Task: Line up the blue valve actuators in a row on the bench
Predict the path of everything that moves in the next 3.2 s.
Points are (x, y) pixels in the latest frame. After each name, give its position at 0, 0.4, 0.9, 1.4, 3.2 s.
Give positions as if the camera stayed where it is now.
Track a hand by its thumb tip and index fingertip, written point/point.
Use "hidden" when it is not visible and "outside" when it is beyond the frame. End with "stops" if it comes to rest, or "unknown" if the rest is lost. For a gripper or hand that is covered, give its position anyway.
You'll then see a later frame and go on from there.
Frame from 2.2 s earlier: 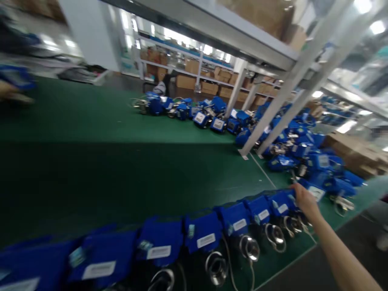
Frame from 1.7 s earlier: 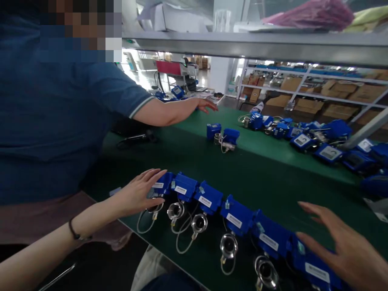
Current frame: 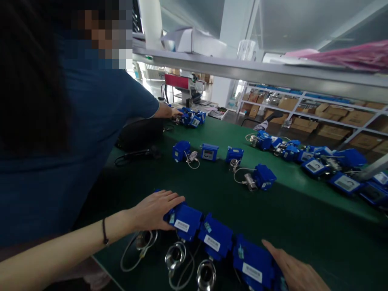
first row of blue valve actuators: (214, 242) (196, 234) (180, 225) (180, 225) (163, 216)
left hand: (175, 228)/(186, 201) (157, 220)/(169, 194) (140, 216)/(155, 189) (140, 219)/(151, 186) (123, 207)/(135, 182)
right hand: (273, 289)/(261, 244) (248, 273)/(243, 233) (224, 263)/(226, 223) (229, 265)/(226, 218) (196, 239)/(203, 207)

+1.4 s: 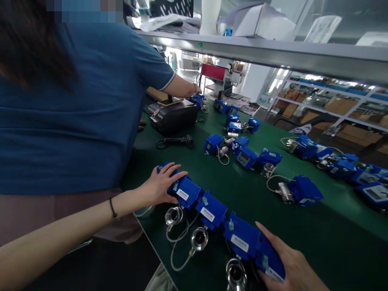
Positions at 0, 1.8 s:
first row of blue valve actuators: (210, 216) (194, 202)
left hand: (176, 200)/(187, 173) (162, 185)/(174, 166)
right hand: (262, 275)/(258, 224) (225, 234)/(233, 204)

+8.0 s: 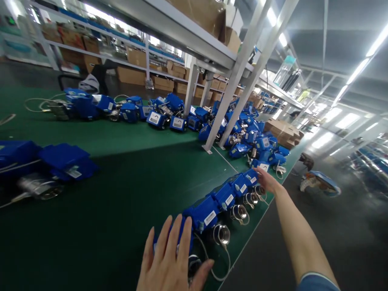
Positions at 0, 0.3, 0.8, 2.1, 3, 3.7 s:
second row of blue valve actuators: (228, 200) (228, 201) (202, 228) outside outside outside
left hand: (207, 262)/(190, 221) (200, 238)/(194, 210) (148, 273)/(148, 236) unknown
right hand: (257, 167)/(251, 169) (249, 173)/(244, 167) (230, 182)/(228, 173) (158, 261)/(148, 230) (154, 262)/(139, 235) (150, 262)/(135, 238)

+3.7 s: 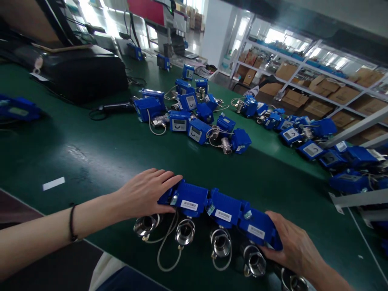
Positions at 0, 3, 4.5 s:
blue valve actuator with cable: (150, 110) (128, 102) (90, 164)
left hand: (174, 209)/(183, 175) (57, 172)/(58, 169) (115, 160)/(113, 160)
right hand: (263, 242)/(264, 216) (132, 101)/(147, 97) (135, 109)/(135, 106)

